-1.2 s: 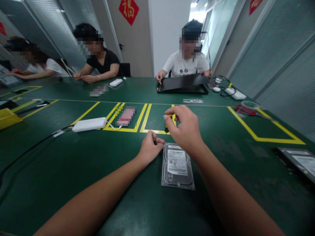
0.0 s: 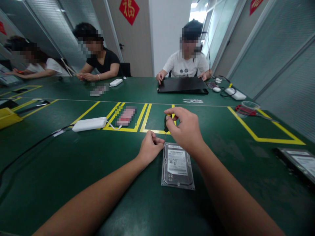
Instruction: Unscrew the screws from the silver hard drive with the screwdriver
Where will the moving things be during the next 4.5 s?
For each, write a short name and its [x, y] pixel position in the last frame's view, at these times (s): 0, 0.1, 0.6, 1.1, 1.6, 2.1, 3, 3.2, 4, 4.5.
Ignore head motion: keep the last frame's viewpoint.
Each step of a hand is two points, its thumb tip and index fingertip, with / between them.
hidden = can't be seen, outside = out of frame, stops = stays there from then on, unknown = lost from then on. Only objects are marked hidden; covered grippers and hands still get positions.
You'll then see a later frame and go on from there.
right hand: [169, 117]/[164, 114] [167, 117]/[164, 115] [167, 118]/[165, 115] [167, 118]/[166, 114] [169, 118]/[166, 115] [168, 118]/[166, 117] [166, 118]/[168, 119] [166, 118]/[168, 119] [163, 123]/[165, 119] [162, 125]/[166, 122]

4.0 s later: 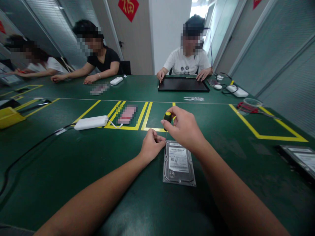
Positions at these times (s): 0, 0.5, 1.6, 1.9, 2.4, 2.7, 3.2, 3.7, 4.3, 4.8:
black and yellow screwdriver: [167, 123] [167, 123] [210, 156] [209, 159] stops
left hand: [165, 141]/[157, 136] [165, 142]/[157, 136] [161, 135]/[163, 133] [165, 138]/[165, 138] [169, 141]/[170, 139] [171, 141]/[172, 140] [182, 138]/[183, 138] [189, 141]/[191, 142] stops
right hand: [164, 121]/[167, 117] [163, 123]/[167, 120] [217, 163]/[205, 154] [210, 165]/[202, 158] [213, 167]/[202, 160] stops

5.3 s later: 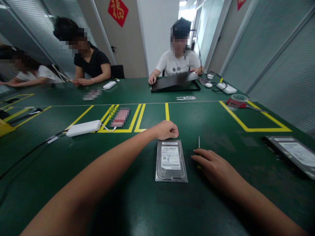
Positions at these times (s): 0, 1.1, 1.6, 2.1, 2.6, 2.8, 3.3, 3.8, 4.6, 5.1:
black and yellow screwdriver: [199, 156] [213, 131] [191, 116] [187, 121] [188, 121] [187, 121] stops
left hand: [176, 136]/[176, 137] [188, 182]/[185, 163] [187, 184]/[185, 163] [187, 185]/[188, 166] stops
right hand: [202, 163]/[192, 157] [210, 132]/[209, 124] [187, 111]/[192, 112] [184, 116]/[188, 117] [185, 116]/[188, 116] [183, 117]/[186, 114] [182, 121]/[182, 112] [186, 116]/[185, 110] stops

